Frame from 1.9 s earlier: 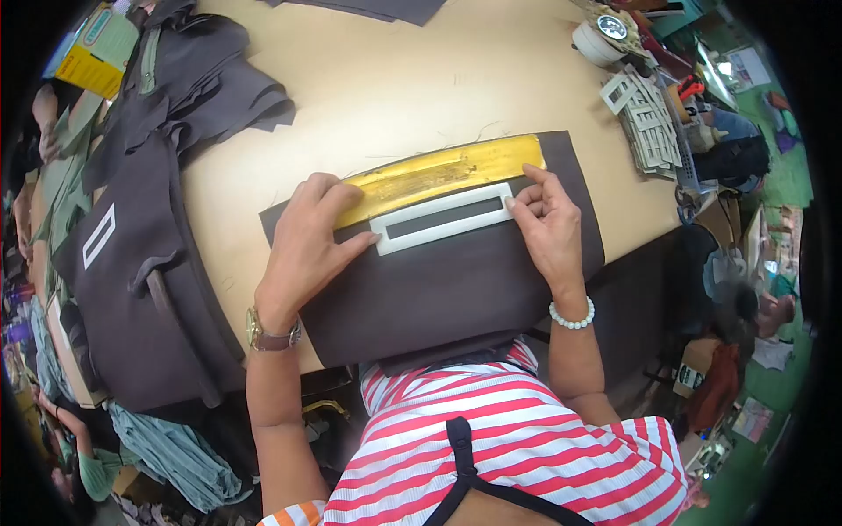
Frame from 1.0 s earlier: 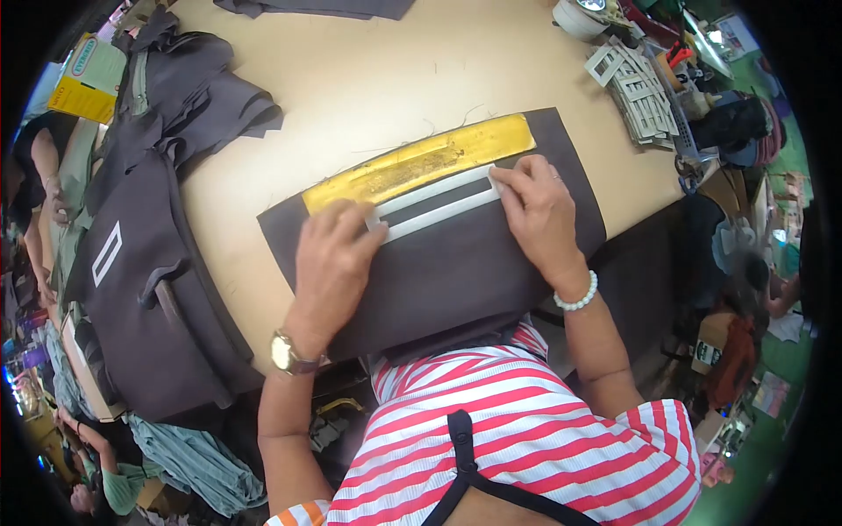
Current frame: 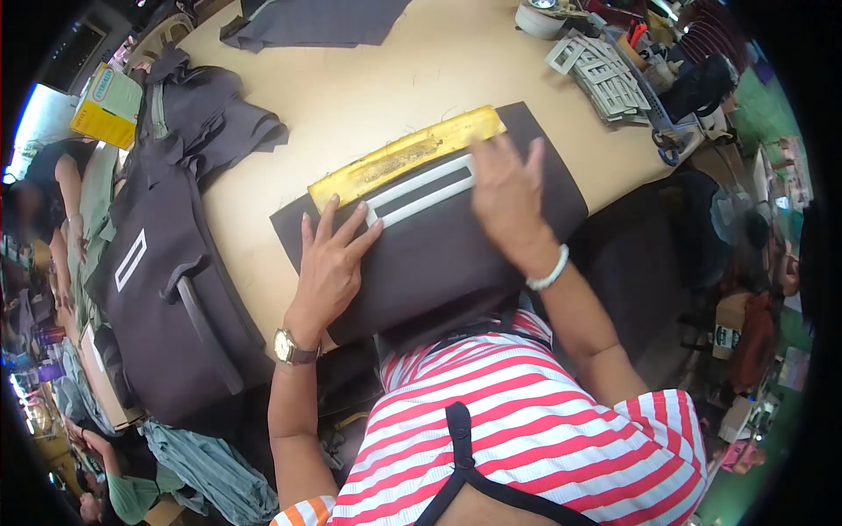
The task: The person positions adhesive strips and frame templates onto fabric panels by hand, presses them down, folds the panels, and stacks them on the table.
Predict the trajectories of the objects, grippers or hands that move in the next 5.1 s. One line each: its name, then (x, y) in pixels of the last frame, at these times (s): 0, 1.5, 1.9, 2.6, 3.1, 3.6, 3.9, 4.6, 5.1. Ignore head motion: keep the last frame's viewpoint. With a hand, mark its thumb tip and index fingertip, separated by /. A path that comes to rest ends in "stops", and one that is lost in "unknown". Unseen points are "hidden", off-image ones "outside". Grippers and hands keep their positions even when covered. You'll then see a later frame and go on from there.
dark fabric panel: (429, 256) (443, 230) (204, 373) (201, 316) (192, 311) (182, 304) stops
white rectangular frame: (424, 192) (415, 185) (143, 370) (137, 264) stops
left hand: (348, 251)/(375, 220) (330, 263)/(320, 258) (138, 461)/(115, 453) (120, 322)/(112, 308) (116, 312)/(110, 307) (144, 250)/(128, 249) (146, 251)/(128, 249) (154, 253)/(132, 248) (140, 264)/(129, 251)
right hand: (480, 166)/(476, 141) (533, 154)/(540, 144) (195, 251)/(178, 185) (179, 208)/(186, 176) (174, 212)/(189, 168) (203, 241)/(183, 201) (201, 257)/(175, 223) (186, 282)/(162, 251) (503, 231)/(524, 188)

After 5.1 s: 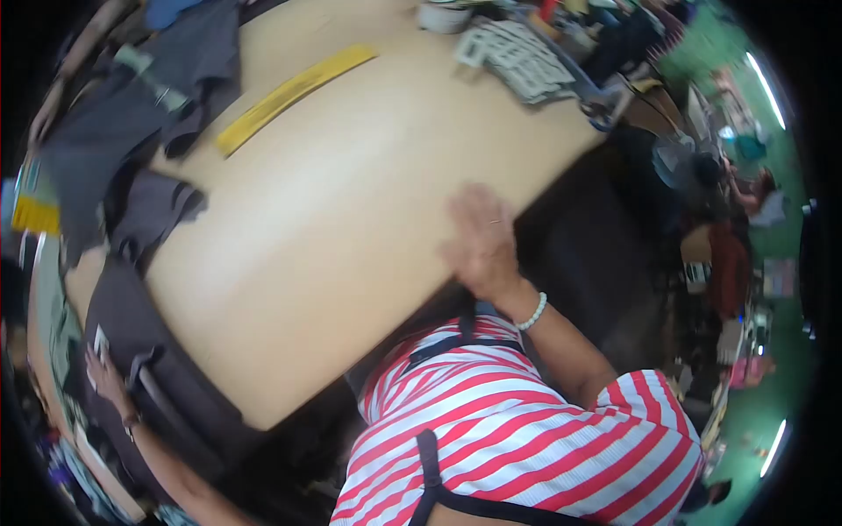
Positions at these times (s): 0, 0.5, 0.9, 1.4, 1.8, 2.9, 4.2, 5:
yellow strip template: (292, 95) (292, 95) (292, 95) (292, 95) (292, 95) (292, 95) (292, 95) (257, 67)
dark fabric panel: hidden (598, 272) (581, 263) (611, 207) (419, 182) (366, 230) (362, 253) (362, 253)
left hand: (106, 354)/(92, 343) (99, 361)/(94, 341) (97, 352)/(76, 351) (163, 369)/(132, 343) (352, 256)/(346, 237) (277, 311)/(232, 266) (428, 286)/(374, 240) (434, 293)/(377, 246)
right hand: (441, 249)/(454, 199) (559, 212)/(561, 209) (598, 195)/(594, 203) (648, 126)/(632, 116) (271, 96)/(264, 102) (419, 203)/(434, 153) (397, 166)/(403, 122) (301, 34)/(316, 26)

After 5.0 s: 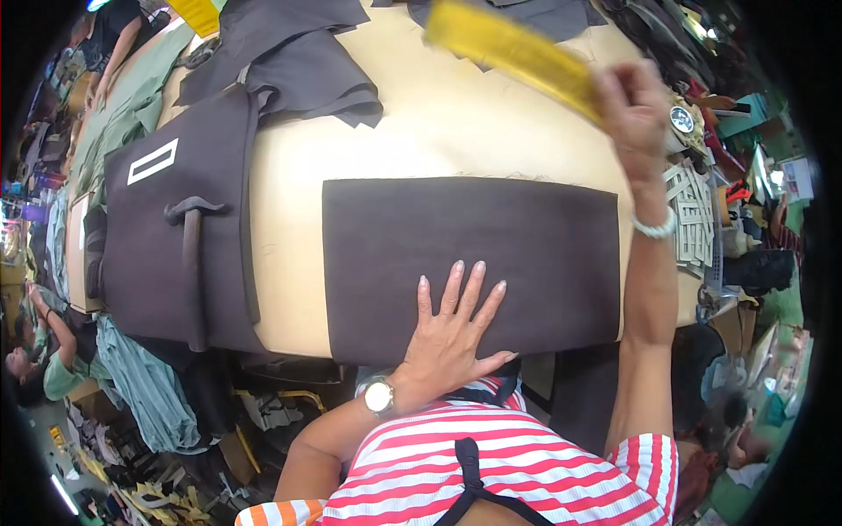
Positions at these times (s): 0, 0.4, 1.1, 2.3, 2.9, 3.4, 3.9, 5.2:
yellow strip template: (529, 57) (480, 232) (492, 214) (485, 201) stops
left hand: (509, 357)/(499, 287) (508, 357)/(501, 286) (389, 243)/(382, 215) (389, 239)/(389, 210) (388, 240)/(391, 211) (387, 240)/(389, 211) (391, 241)/(393, 209) (402, 236)/(419, 204)
right hand: (593, 74)/(604, 77) (537, 194)/(549, 167) (579, 246)/(589, 225) (568, 246)/(583, 218) (563, 246)/(584, 217) (563, 245)/(584, 216) (567, 233)/(583, 216) (697, 176)/(711, 168)

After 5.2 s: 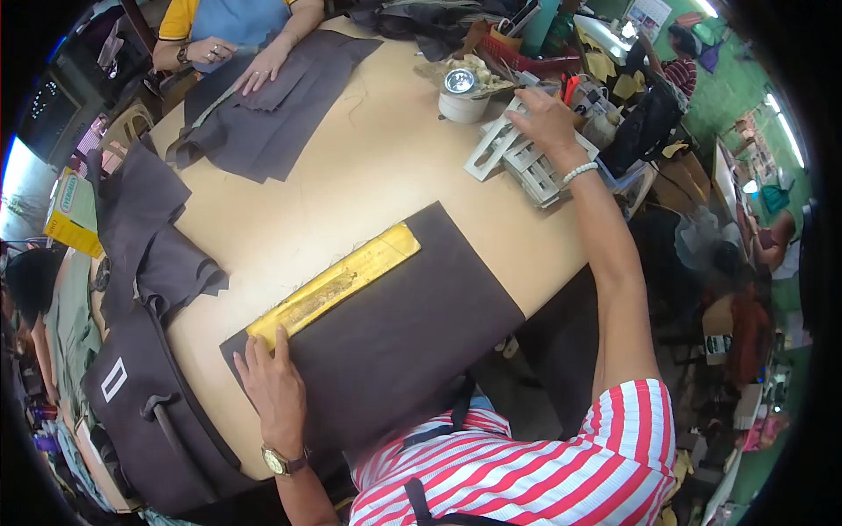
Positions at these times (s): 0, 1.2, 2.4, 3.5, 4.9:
white rectangular frame: (495, 142) (395, 388) (350, 366) (347, 319) (346, 315)
left hand: (281, 358)/(277, 329) (402, 374)/(426, 357) (381, 373)/(355, 326) (288, 351)/(261, 305) (295, 371)/(304, 348)
right hand: (509, 113)/(519, 93) (436, 320)/(410, 277) (432, 274)/(427, 247) (381, 284)/(381, 260) (376, 294)/(374, 289)

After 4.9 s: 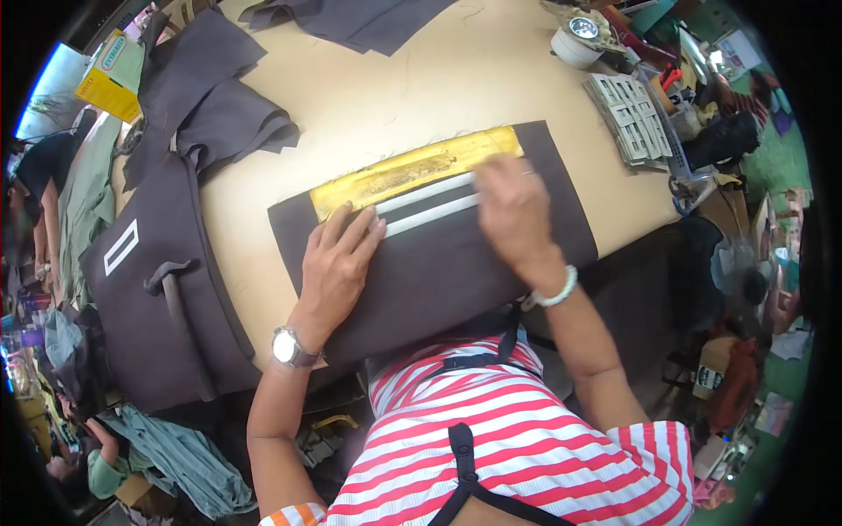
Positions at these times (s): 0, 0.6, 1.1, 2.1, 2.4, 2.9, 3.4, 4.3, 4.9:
dark fabric panel: (434, 260) (434, 260) (434, 260) (434, 260) (442, 251) (157, 379) (195, 339) (171, 309) (165, 290)
white rectangular frame: (428, 204) (428, 204) (428, 204) (428, 204) (432, 212) (88, 350) (139, 279) (126, 249) (126, 245)
left hand: (359, 249)/(380, 224) (355, 251)/(383, 223) (349, 258)/(382, 228) (311, 274)/(282, 251) (330, 298)/(329, 271) (93, 440)/(78, 425) (114, 331)/(112, 315) (95, 293)/(81, 289) (142, 229)/(120, 230)
right hand: (485, 182)/(480, 177) (490, 192)/(508, 154) (432, 241)/(441, 209) (533, 132)/(546, 108) (563, 198)/(571, 196) (170, 249)/(169, 261) (192, 263)/(181, 255) (179, 219)/(175, 194) (188, 264)/(154, 231)

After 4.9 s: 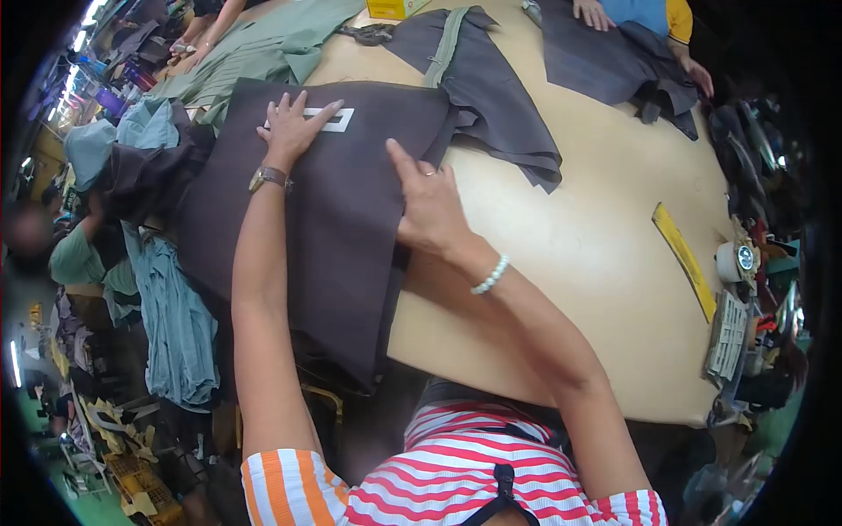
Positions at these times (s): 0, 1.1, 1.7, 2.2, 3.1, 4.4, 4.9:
dark fabric panel: hidden hidden (627, 489) (609, 481) (660, 351) (580, 333) (580, 333)
left hand: (335, 117)/(305, 96) (330, 110)/(301, 94) (288, 115)/(312, 93) (296, 110)/(306, 90) (609, 340)/(605, 306) (577, 404)/(589, 346) (574, 413)/(582, 353)
right hand: (398, 199)/(393, 141) (430, 271)/(461, 209) (654, 431)/(664, 435) (656, 444)/(653, 440) (662, 212)/(652, 206) (681, 272)/(695, 259) (702, 243)/(708, 255)

